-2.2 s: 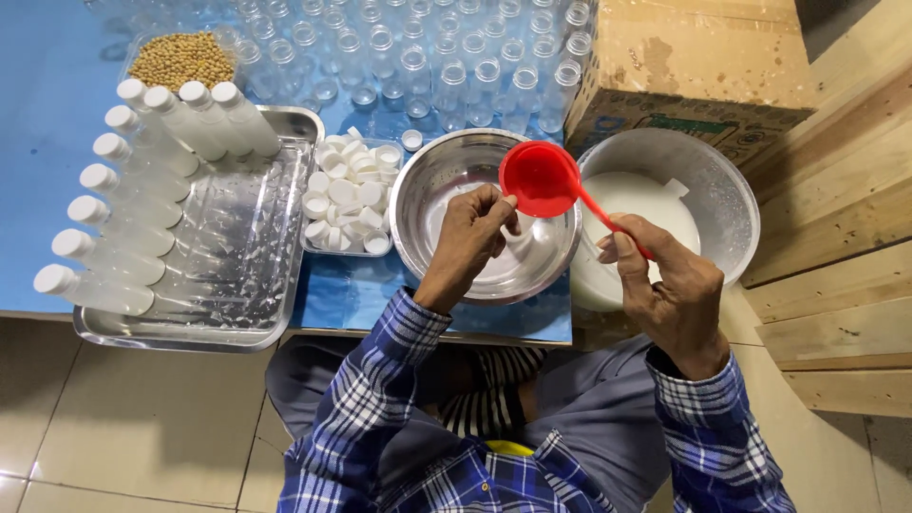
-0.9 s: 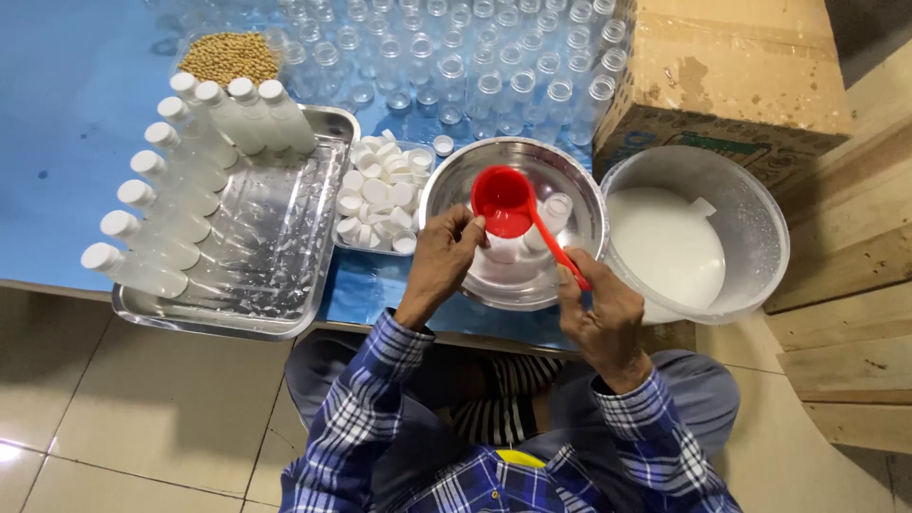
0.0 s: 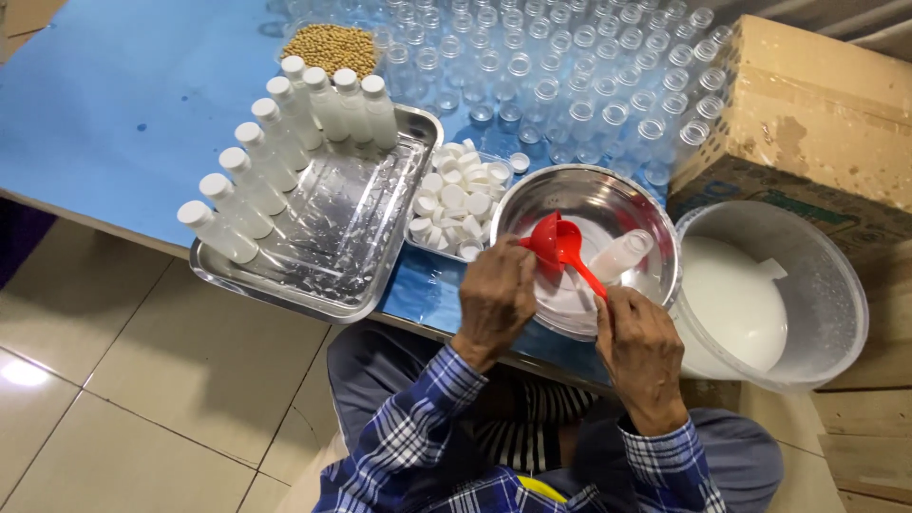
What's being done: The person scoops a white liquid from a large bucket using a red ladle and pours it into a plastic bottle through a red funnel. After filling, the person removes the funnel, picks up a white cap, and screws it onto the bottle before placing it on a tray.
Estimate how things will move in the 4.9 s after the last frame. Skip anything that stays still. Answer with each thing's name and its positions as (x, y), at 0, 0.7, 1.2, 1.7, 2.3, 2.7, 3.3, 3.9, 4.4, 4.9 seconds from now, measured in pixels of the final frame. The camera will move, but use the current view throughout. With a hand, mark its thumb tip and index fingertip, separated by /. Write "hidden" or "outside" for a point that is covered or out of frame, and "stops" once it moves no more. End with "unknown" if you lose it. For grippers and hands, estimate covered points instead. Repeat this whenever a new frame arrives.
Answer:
red ladle: (581, 268) (600, 292) stops
white bottle cap: hidden hidden hidden hidden (433, 215) (456, 243) (671, 245) (652, 247) stops
left hand: (530, 258)/(526, 258) (460, 236)/(401, 202) (458, 234)/(410, 204) (458, 232)/(415, 205) (471, 248)/(428, 219) (474, 266)/(450, 237) (646, 280)/(618, 231) (646, 263)/(640, 239) stops
right hand: (592, 300)/(606, 291) (418, 231)/(399, 193) (425, 218)/(418, 207) (424, 213)/(414, 200) (439, 229)/(431, 199) (463, 257)/(451, 233) (655, 256)/(661, 226) (644, 253)/(644, 228) stops

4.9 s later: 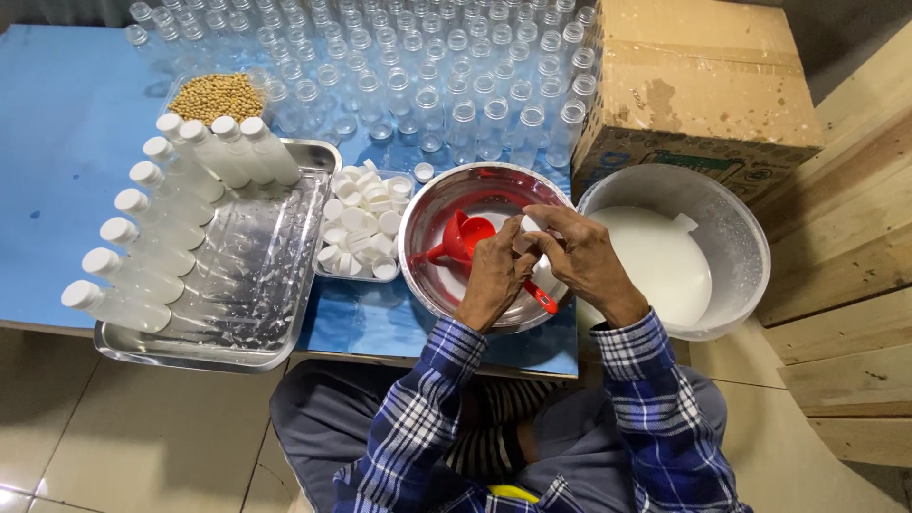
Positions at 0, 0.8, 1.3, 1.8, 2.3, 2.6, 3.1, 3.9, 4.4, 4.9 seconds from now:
clear plastic bottle: (526, 242) (527, 245) (527, 244) (530, 245) (534, 239) (473, 224) (293, 156) (298, 162) stops
white bottle cap: (533, 224) (529, 225) (529, 224) (529, 226) (526, 222) (443, 193) (272, 120) (281, 131) stops
left hand: (542, 247)/(536, 225) (533, 257)/(530, 223) (535, 254)/(530, 226) (530, 256)/(530, 226) (530, 254)/(533, 212) (446, 243)/(450, 176) (282, 193)/(280, 194) (285, 202)/(288, 213) (289, 205)/(293, 213) (299, 217)/(294, 226)
right hand: (528, 232)/(522, 210) (521, 232)/(517, 215) (519, 234)/(514, 210) (519, 236)/(522, 208) (514, 233)/(517, 201) (442, 209)/(438, 168) (268, 144)/(269, 116) (277, 153)/(286, 131) (288, 167)/(290, 109) (341, 184)/(342, 166)

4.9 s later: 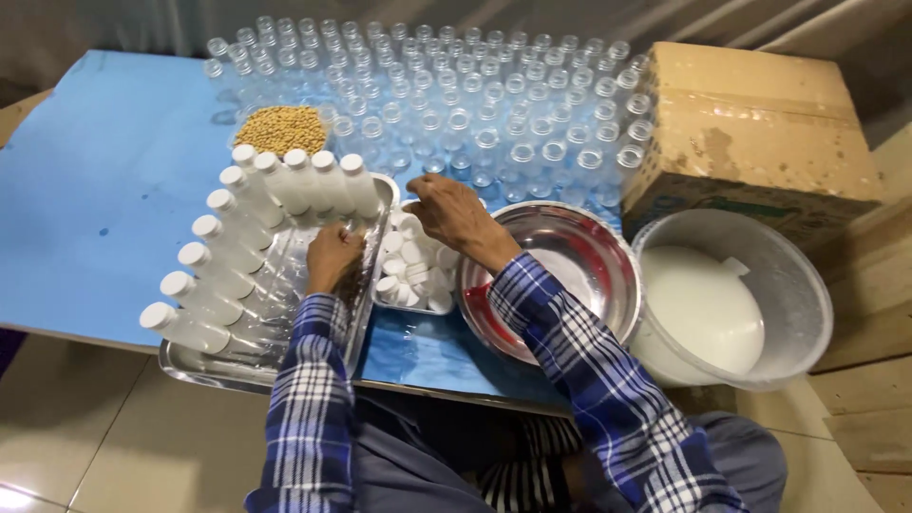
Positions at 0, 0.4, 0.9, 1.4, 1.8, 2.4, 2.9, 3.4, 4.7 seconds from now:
red funnel: (515, 270) (515, 270) (515, 270) (515, 270) (515, 270) (515, 270) (515, 270) (515, 270) (526, 310)
clear plastic bottle: (618, 175) (618, 175) (618, 175) (618, 175) (626, 179) (655, 217) (601, 272) (592, 279) (604, 281)
left hand: (358, 237)/(351, 244) (376, 235)/(368, 238) (554, 239)/(548, 237) (615, 207)/(624, 149) (629, 210)/(638, 154) (657, 247)/(654, 192) (605, 287)/(608, 249) (540, 267)/(544, 252) (525, 310)/(509, 307)
right hand: (408, 210)/(409, 193) (507, 238)/(502, 231) (619, 246)/(617, 241) (643, 173)/(647, 143) (627, 167)/(629, 150) (659, 221)/(677, 181) (606, 276)/(611, 244) (593, 274)/(599, 244) (607, 356)/(617, 355)

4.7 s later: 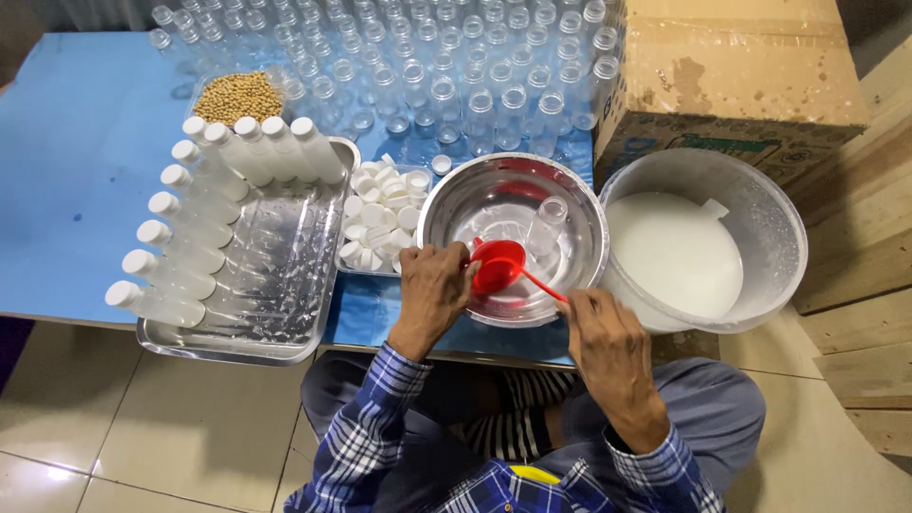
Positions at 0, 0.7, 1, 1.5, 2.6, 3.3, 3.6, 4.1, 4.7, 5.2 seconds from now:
red funnel: (486, 268) (485, 241) (479, 215) (569, 185) stops
red ladle: (532, 279) (555, 276) (558, 290) (735, 255) (685, 262) (697, 227) (680, 256) (678, 255) (667, 243) (667, 248)
left hand: (481, 266)/(464, 265) (467, 252)/(458, 263) (454, 230)/(456, 249) (524, 197)/(527, 221) (540, 195)/(537, 219) stops
right hand: (561, 305)/(571, 303) (610, 335)/(587, 310) (589, 338)/(590, 319) (750, 315)/(755, 305) (707, 259)/(697, 257) (716, 247)/(706, 237) (703, 257)/(689, 253) (703, 257)/(688, 255) (695, 252)/(682, 243) (696, 255)/(682, 246)

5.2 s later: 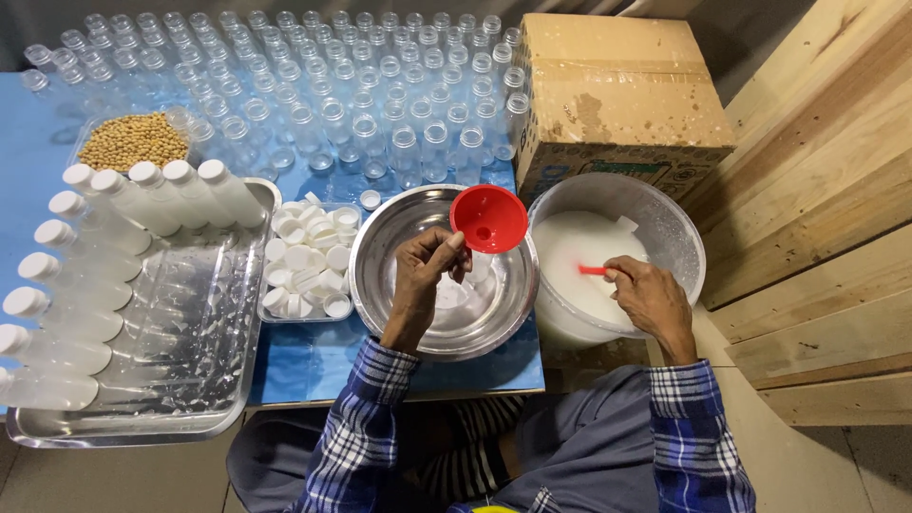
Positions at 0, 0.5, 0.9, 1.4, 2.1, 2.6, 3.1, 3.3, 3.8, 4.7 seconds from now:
red ladle: (590, 271) (590, 267) (600, 279) (601, 280) (604, 257) (612, 257) (620, 252) (621, 256) (630, 244) (561, 211)
left hand: (462, 232)/(463, 254) (461, 233)/(464, 254) (463, 233)/(466, 255) (465, 235)/(468, 257) (466, 235)/(467, 256) (470, 231)/(470, 251) (476, 232)/(475, 257) (481, 234)/(477, 259) (483, 238)/(482, 261) (481, 244)/(484, 263)
right hand: (615, 275)/(603, 267) (615, 272)/(604, 266) (620, 277)/(610, 274) (620, 278)/(609, 278) (632, 267)/(622, 262) (633, 268)/(627, 262) (641, 267)/(636, 258) (637, 267)/(632, 259) (658, 257)/(646, 253) (592, 273)/(583, 253)

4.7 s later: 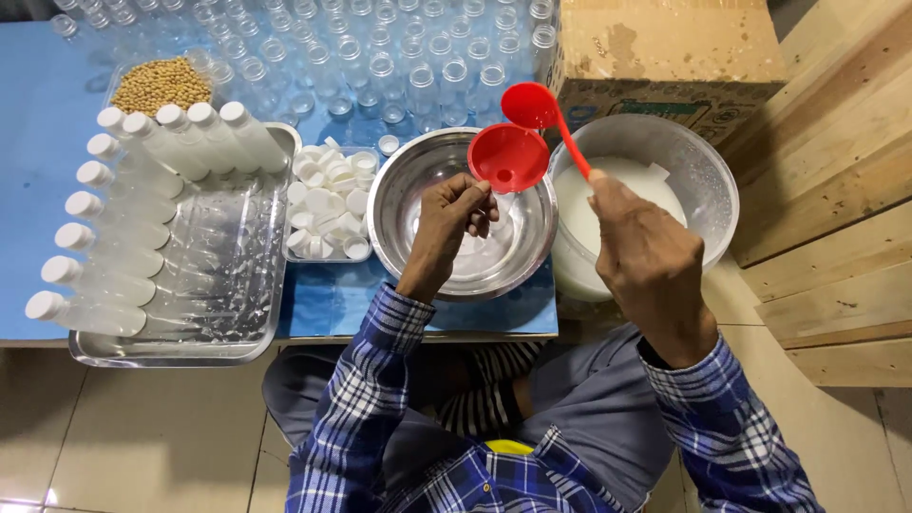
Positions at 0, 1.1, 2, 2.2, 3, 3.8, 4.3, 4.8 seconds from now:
red ladle: (566, 137) (623, 199) (647, 185) (655, 171) (546, 169) (619, 199) (635, 185) (570, 139)
right hand: (596, 203)/(588, 182) (631, 201)/(633, 196) (667, 189)/(665, 184) (687, 171)/(679, 170) (581, 209)/(563, 193) (632, 198)/(633, 196) (664, 185)/(660, 183) (611, 174)/(614, 153)

